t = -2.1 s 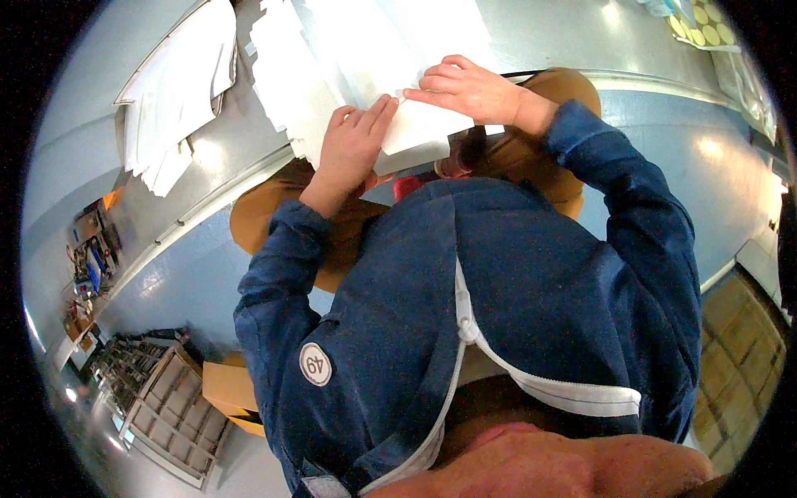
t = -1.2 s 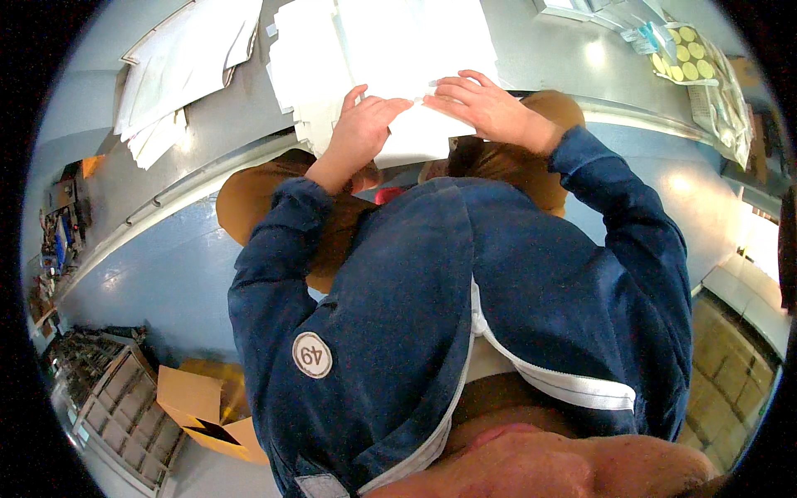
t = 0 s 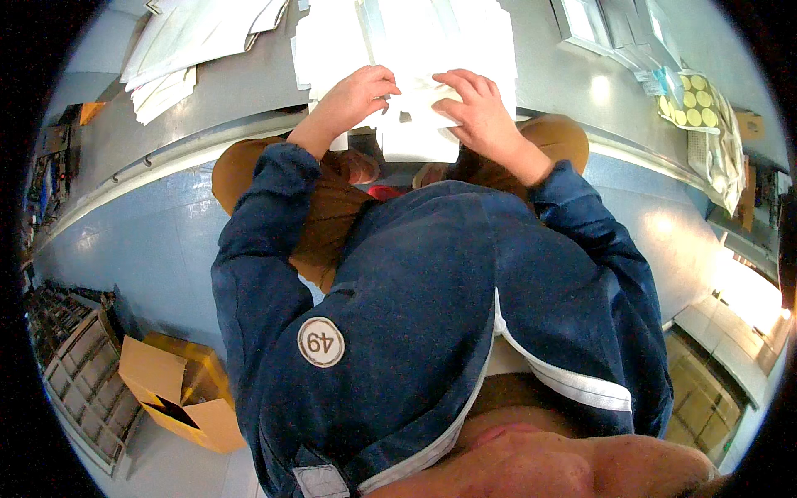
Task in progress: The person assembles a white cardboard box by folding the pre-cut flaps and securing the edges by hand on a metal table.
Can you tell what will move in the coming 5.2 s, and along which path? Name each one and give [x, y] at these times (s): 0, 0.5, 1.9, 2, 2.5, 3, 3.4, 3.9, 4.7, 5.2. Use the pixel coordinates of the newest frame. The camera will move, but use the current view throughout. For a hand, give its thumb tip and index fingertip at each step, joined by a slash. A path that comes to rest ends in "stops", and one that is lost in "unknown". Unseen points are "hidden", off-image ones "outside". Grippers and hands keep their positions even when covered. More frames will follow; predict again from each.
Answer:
white and grey cardboard box blank: [411, 56] [419, 54] [465, 60] [468, 58] [515, 32] [528, 47] [532, 52] [529, 42] [617, 77] [653, 125]
left hand: [383, 104]/[397, 91] [393, 99]/[401, 90] [472, 34]/outside [477, 27]/outside outside outside outside outside outside [628, 68]/[642, 52]
right hand: [452, 121]/[440, 105] [408, 127]/[418, 115] [481, 22]/[503, 28] [492, 22]/[507, 23] outside outside outside unknown

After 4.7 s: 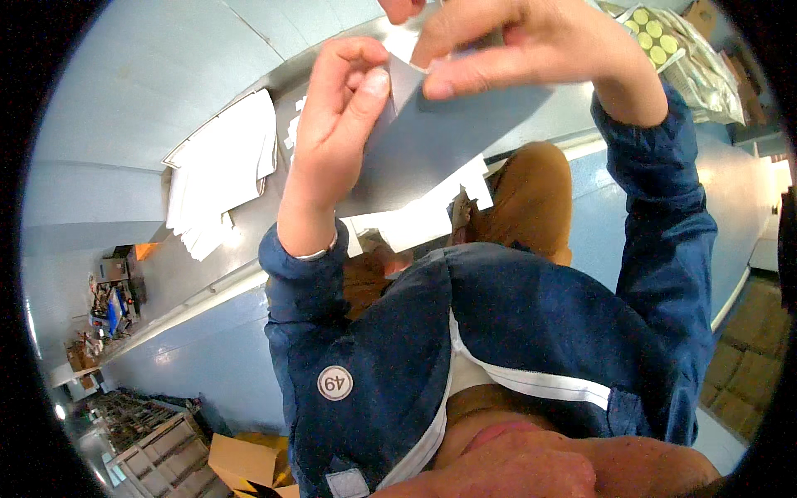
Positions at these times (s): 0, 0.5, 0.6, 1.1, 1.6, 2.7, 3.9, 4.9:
white and grey cardboard box blank: [436, 137] [461, 162] [461, 171] [430, 173] [449, 194] [383, 145] [358, 179] [343, 181]
left hand: [381, 73]/[386, 52] [426, 131]/[435, 103] [429, 141]/[432, 93] [461, 218]/[411, 80] [460, 236]/[423, 161] [410, 198]/[394, 175] [330, 206]/[320, 193] [341, 199]/[333, 181]
right hand: [449, 95]/[437, 72] [475, 174]/[475, 123] [484, 183]/[487, 134] [501, 174]/[504, 146] [490, 210]/[479, 177] [414, 195]/[401, 182] [336, 186]/[326, 177] [346, 178]/[340, 170]

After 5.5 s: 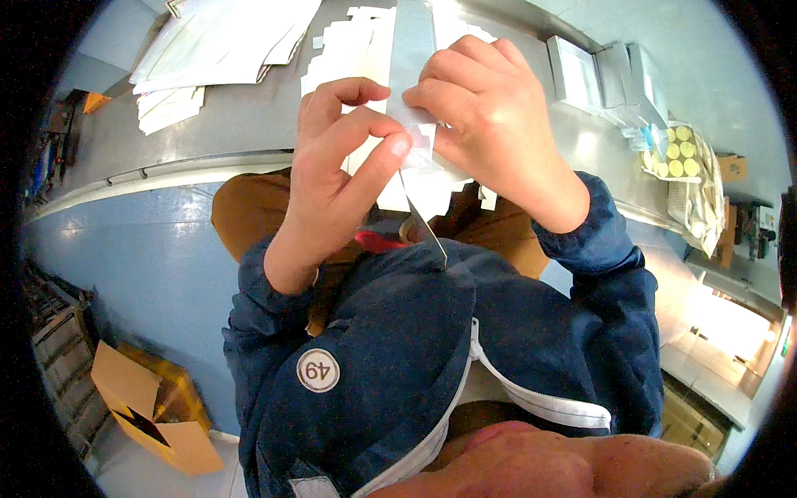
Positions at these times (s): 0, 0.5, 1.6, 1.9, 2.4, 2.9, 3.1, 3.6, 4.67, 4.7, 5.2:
white and grey cardboard box blank: [415, 106] [410, 90] [431, 77] [437, 81] [453, 92] [442, 95] [431, 95] [430, 104] [444, 118] [443, 118] [440, 111]
left hand: [401, 147]/[393, 131] [372, 145]/[364, 105] [354, 149]/[334, 94] [352, 146]/[334, 88] [370, 151]/[360, 96] [411, 128]/[405, 84] [400, 121]/[393, 72] [368, 125]/[361, 79] [378, 149]/[383, 135] stops
right hand: [440, 116]/[421, 100] [417, 124]/[390, 104] [482, 90]/[461, 72] [475, 179]/[462, 125] [455, 129]/[436, 93] [415, 120]/[411, 98] [404, 113]/[411, 91] [453, 117]/[449, 99] [452, 139]/[443, 119] [450, 143]/[442, 124] [458, 145]/[465, 134]

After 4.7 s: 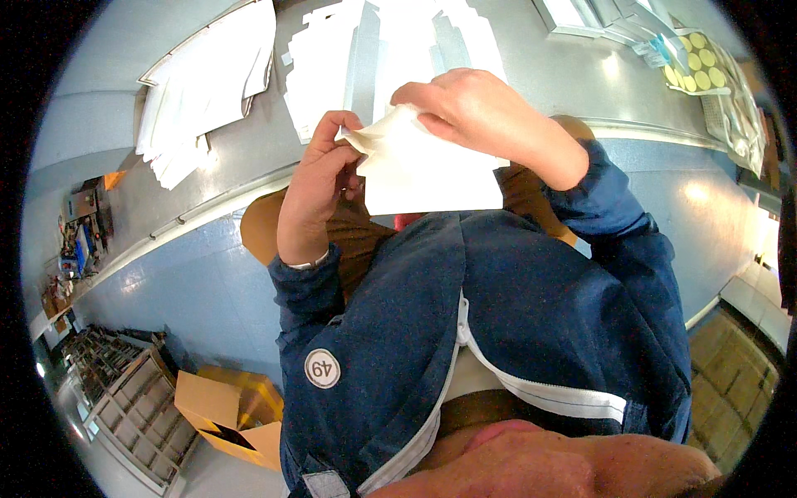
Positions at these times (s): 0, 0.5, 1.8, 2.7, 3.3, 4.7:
white and grey cardboard box blank: [408, 93] [401, 89] [425, 72] [489, 25] [484, 99] [476, 90]
left hand: [358, 144]/[358, 130] [360, 146]/[364, 127] [367, 53]/[370, 52] [443, 13]/[432, 7] [483, 47]/outside [471, 43]/outside
right hand: [423, 117]/[406, 101] [426, 117]/[430, 103] [508, 81]/[506, 62] [530, 48]/[545, 37] [507, 29]/outside [507, 42]/[509, 8]

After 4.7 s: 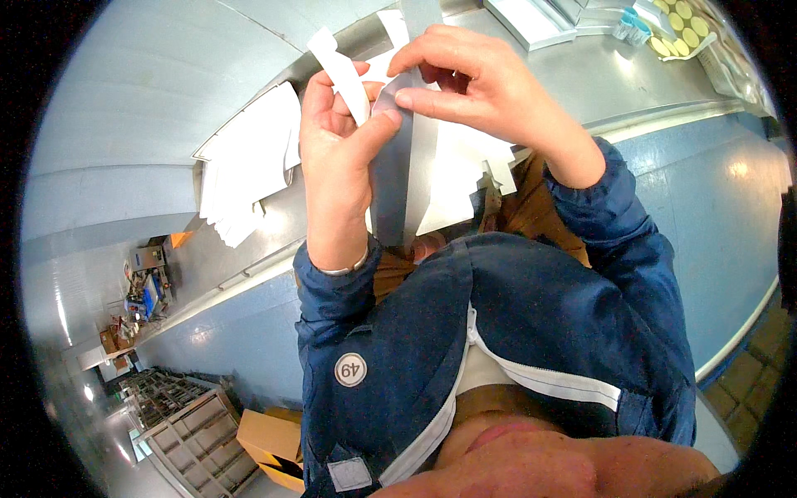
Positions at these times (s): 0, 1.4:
left hand: [392, 110]/[360, 66] [406, 124]/[324, 35]
right hand: [405, 102]/[404, 73] [409, 82]/[398, 50]

